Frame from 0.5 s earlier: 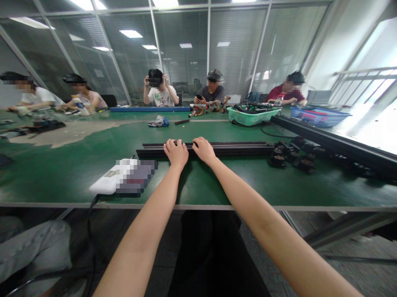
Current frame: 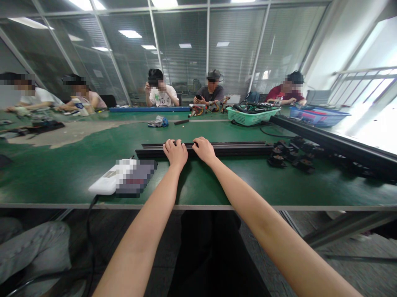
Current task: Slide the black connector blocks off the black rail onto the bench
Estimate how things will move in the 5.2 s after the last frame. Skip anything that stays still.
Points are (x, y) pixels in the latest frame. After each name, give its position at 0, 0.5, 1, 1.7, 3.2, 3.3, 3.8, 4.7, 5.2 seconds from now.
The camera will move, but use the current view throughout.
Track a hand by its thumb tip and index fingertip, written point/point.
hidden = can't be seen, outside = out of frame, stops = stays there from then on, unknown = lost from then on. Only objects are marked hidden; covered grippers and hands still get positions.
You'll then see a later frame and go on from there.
right hand: (195, 144)/(192, 144) (196, 144)/(192, 145) (197, 144)/(194, 144) (199, 143)/(197, 145) (202, 142)/(201, 143) (201, 142)/(201, 143) (203, 142)/(201, 143) (206, 141)/(203, 143) (207, 141)/(205, 142)

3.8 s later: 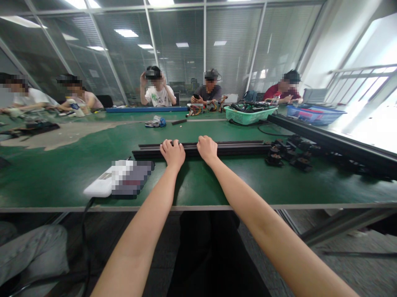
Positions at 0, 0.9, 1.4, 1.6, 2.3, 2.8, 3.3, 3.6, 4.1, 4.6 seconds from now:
right hand: (200, 142)/(198, 143) (203, 141)/(201, 143) (204, 141)/(203, 142) (205, 142)/(203, 142) (208, 140)/(206, 141) (211, 139)/(208, 140) (212, 141)/(210, 140) (213, 140)/(211, 140) (217, 140)/(215, 139) (220, 139)/(217, 138)

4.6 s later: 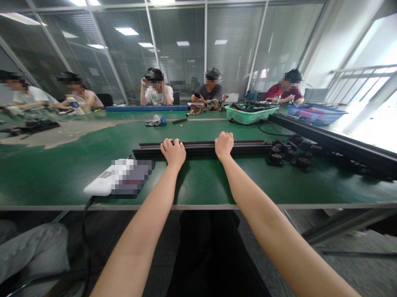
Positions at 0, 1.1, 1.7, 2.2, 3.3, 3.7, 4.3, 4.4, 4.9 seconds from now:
black connector block: hidden (221, 141) (227, 142) (230, 143) (232, 142) (233, 142) (237, 142) stops
right hand: (221, 139)/(218, 138) (219, 140)/(220, 142) (224, 140)/(222, 143) (227, 140)/(224, 142) (230, 140)/(228, 142) (233, 140)/(230, 143) (236, 139)/(233, 142) stops

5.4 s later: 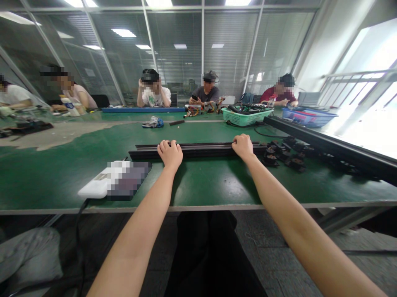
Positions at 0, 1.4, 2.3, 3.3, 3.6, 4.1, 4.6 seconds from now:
right hand: (236, 142)/(234, 142) (242, 143)/(239, 141) (243, 143)/(241, 141) (246, 143)/(244, 141) (247, 143)/(245, 141) (248, 143)/(247, 141) (251, 143)/(249, 141)

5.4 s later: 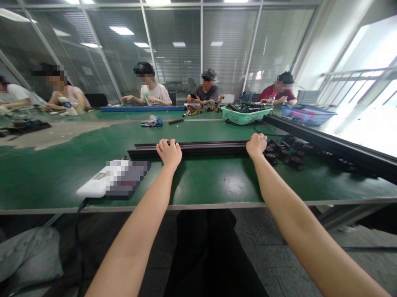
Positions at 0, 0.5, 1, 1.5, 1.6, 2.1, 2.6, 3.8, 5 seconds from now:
left hand: (176, 145)/(176, 143) (176, 145)/(176, 143) (176, 145)/(177, 143) (176, 145)/(176, 143) (176, 145)/(176, 143) (176, 145)/(176, 143) (176, 145)/(175, 143) (163, 144)/(164, 143) (164, 145)/(165, 143)
right hand: (253, 142)/(250, 139) (254, 142)/(251, 139) (254, 141)/(252, 138) (257, 141)/(255, 139) (257, 141)/(255, 139) (258, 141)/(256, 138) (262, 140)/(262, 139) (173, 147)/(166, 144) (171, 147)/(164, 143)

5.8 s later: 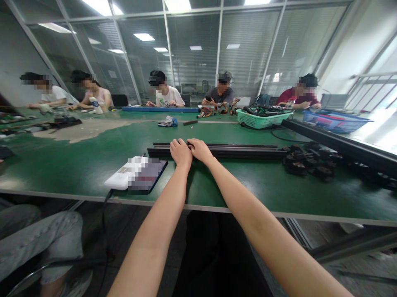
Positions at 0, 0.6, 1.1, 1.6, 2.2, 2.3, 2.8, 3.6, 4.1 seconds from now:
right hand: (191, 146)/(184, 143) (190, 146)/(185, 143) (191, 146)/(187, 143) (191, 145)/(188, 145) (192, 145)/(189, 145) (192, 145)/(189, 145) (193, 145)/(189, 145) (196, 145)/(192, 145) (197, 145)/(195, 145)

